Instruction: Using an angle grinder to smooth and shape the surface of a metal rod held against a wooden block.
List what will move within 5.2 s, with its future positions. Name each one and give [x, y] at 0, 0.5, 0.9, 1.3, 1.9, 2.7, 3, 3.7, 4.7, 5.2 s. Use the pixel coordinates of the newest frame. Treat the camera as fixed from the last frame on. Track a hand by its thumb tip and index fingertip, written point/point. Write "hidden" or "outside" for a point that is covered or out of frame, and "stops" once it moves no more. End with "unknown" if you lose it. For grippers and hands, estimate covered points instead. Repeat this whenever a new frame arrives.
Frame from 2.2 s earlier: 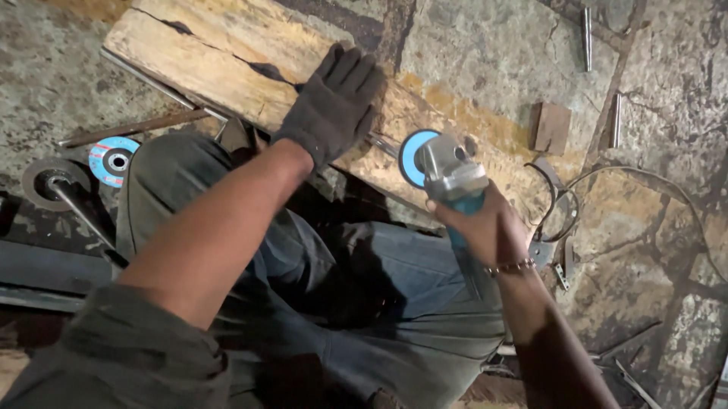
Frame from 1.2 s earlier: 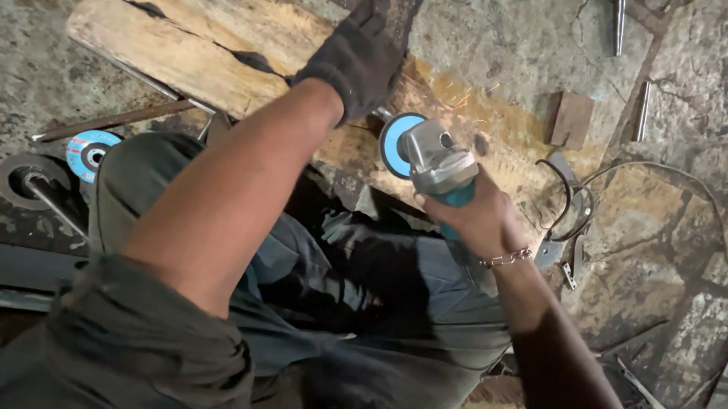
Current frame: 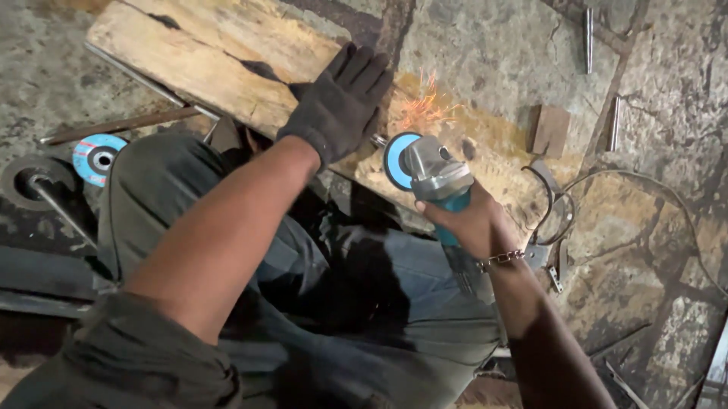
teal angle grinder: [449, 202] [444, 199] [464, 225] [460, 209] [451, 209] [461, 217] [456, 217] [444, 227] [452, 224] [451, 229]
shiny metal rod: [377, 140] [377, 122] [381, 141] [377, 154] [384, 132] [379, 150] [382, 152] [391, 132] [388, 152] [390, 140]
left hand: [377, 113]/[389, 67] [376, 84]/[388, 47] [381, 104]/[386, 62] [368, 140]/[377, 94] [388, 92]/[399, 47] [368, 130]/[377, 88] [373, 128]/[382, 83] [403, 82]/[416, 40] [387, 121]/[405, 78] [401, 101]/[421, 62]
right hand: [419, 211]/[456, 179] [416, 205]/[446, 178] [429, 234]/[459, 197] [431, 211]/[462, 193] [426, 214]/[457, 186] [433, 225]/[467, 199] [431, 221]/[461, 203] [418, 236]/[455, 206] [429, 227]/[460, 204] [423, 233]/[462, 195]

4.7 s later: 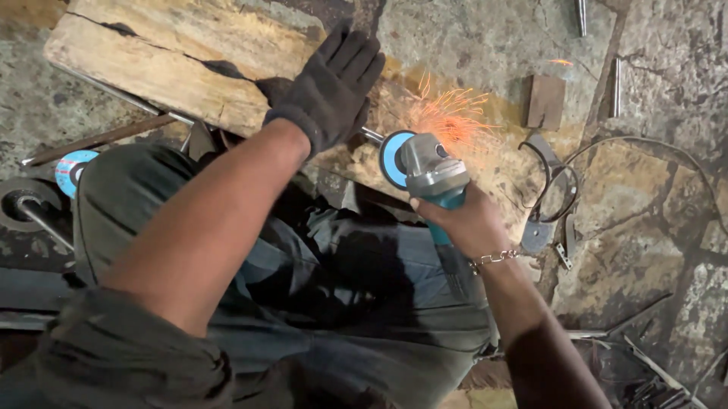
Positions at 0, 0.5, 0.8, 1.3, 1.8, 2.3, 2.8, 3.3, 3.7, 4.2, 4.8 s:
teal angle grinder: [442, 201] [441, 206] [460, 210] [526, 262] [517, 277] [516, 276] [511, 268] [515, 266] [513, 264] stops
shiny metal rod: [369, 134] [370, 121] [378, 123] [368, 159] [379, 230] [433, 404] outside outside outside outside outside
left hand: [363, 101]/[376, 53] [377, 79]/[393, 34] [382, 83]/[398, 38] [338, 178]/[352, 140] [377, 292]/[376, 284] outside outside outside outside outside outside
right hand: [417, 206]/[450, 180] [410, 213]/[450, 170] [429, 217]/[463, 187] [537, 249]/[526, 232] [555, 285]/[493, 252] [555, 290]/[501, 242] [548, 275]/[490, 239] [548, 278]/[492, 236] [546, 275]/[488, 234] [545, 274]/[488, 236] [538, 273]/[485, 235]

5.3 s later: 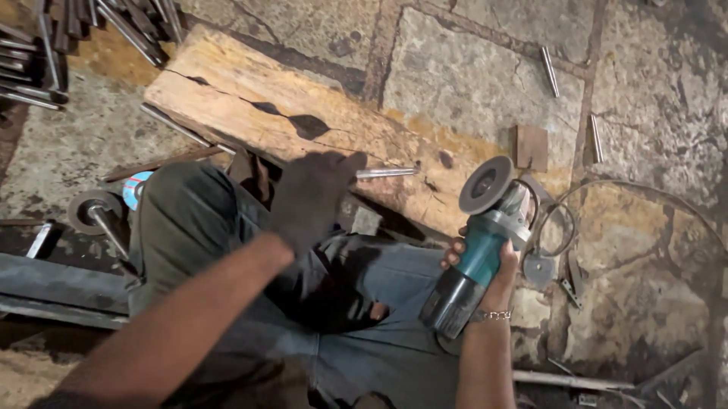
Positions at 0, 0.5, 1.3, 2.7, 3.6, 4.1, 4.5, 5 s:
teal angle grinder: [483, 248] [475, 234] [443, 202] [447, 210] [444, 223] [453, 216] [447, 218] [448, 230]
shiny metal rod: [373, 173] [380, 156] [377, 154] [379, 162] [388, 153] [379, 162] [382, 157] [388, 157]
left hand: [349, 180]/[356, 170] [349, 150]/[372, 138] [369, 121]/[365, 94] [369, 136]/[370, 105] [385, 110]/[385, 79] [368, 139]/[368, 106] [377, 122]/[376, 89] [384, 123]/[383, 91]
right hand: [513, 243]/[465, 230] [489, 225]/[460, 221] [418, 197]/[447, 193] [424, 205]/[452, 204] [419, 221]/[450, 208] [433, 211]/[459, 212] [421, 214]/[457, 209] [421, 226]/[457, 216]

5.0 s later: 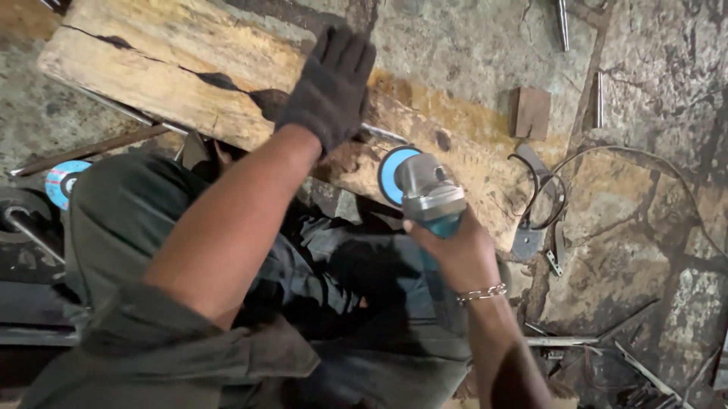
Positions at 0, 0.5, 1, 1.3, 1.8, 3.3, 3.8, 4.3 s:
teal angle grinder: [439, 226] [452, 209] [429, 191] [423, 189] [419, 192] [410, 190] [428, 187] [417, 178]
shiny metal rod: [371, 130] [363, 141] [352, 141] [352, 134] [361, 116] [355, 114] [350, 137] [343, 129]
left hand: [367, 86]/[366, 40] [355, 100]/[357, 55] [338, 113]/[329, 67] [346, 102]/[338, 58] [356, 75]/[353, 26] [353, 70]/[347, 26] [341, 112]/[334, 66] [339, 112]/[330, 69]
right hand: [409, 225]/[449, 206] [425, 211]/[454, 196] [402, 188]/[438, 179] [395, 188]/[434, 173] [389, 191]/[430, 170] [381, 193]/[422, 167] [398, 187]/[436, 168] [388, 178]/[428, 162]

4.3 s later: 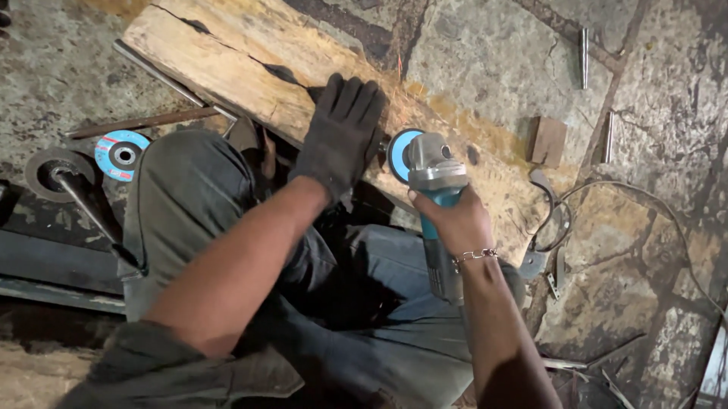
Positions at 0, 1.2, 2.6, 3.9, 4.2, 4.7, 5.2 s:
teal angle grinder: [440, 201] [449, 205] [460, 209] [493, 290] [505, 293] [508, 285] [515, 303]
shiny metal rod: [381, 147] [388, 147] [391, 147] [417, 175] [420, 202] [550, 408] outside
left hand: [380, 131]/[379, 92] [382, 134]/[382, 93] [377, 133]/[385, 96] [399, 181]/[401, 170] [408, 243]/[405, 242] outside outside
right hand: [415, 197]/[451, 188] [423, 202]/[459, 192] [437, 203]/[468, 200] [528, 297]/[481, 263] [540, 310]/[491, 264] [538, 305]/[488, 263] [540, 319]/[466, 302]

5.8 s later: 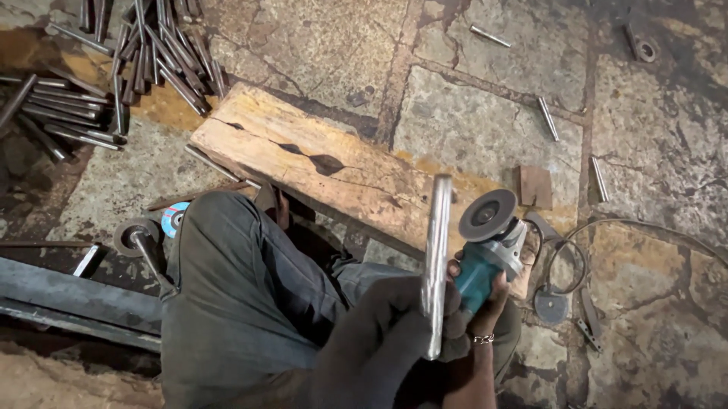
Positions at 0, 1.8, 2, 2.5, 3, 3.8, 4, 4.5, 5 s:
teal angle grinder: [480, 273] [479, 276] [478, 278] [479, 280] [476, 288] [463, 259] [460, 252] [435, 235] [429, 239]
shiny metal rod: [436, 266] [434, 273] [424, 255] [426, 276] [393, 222] [386, 202] [386, 201] [383, 195] [387, 191]
left hand: [419, 323]/[434, 304] [382, 320]/[451, 309] [420, 316]/[433, 304] [406, 331]/[436, 301] [374, 226]/[376, 222] [375, 190]/[382, 169] [379, 170]/[375, 148] [377, 178]/[374, 151] [387, 161]/[380, 143]
right hand: [501, 283]/[455, 275] [510, 287]/[462, 261] [509, 284]/[473, 256] [510, 288]/[475, 259] [507, 291]/[463, 269] [464, 242]/[462, 244] [442, 236]/[465, 244] [413, 232]/[448, 228] [406, 240]/[443, 223]

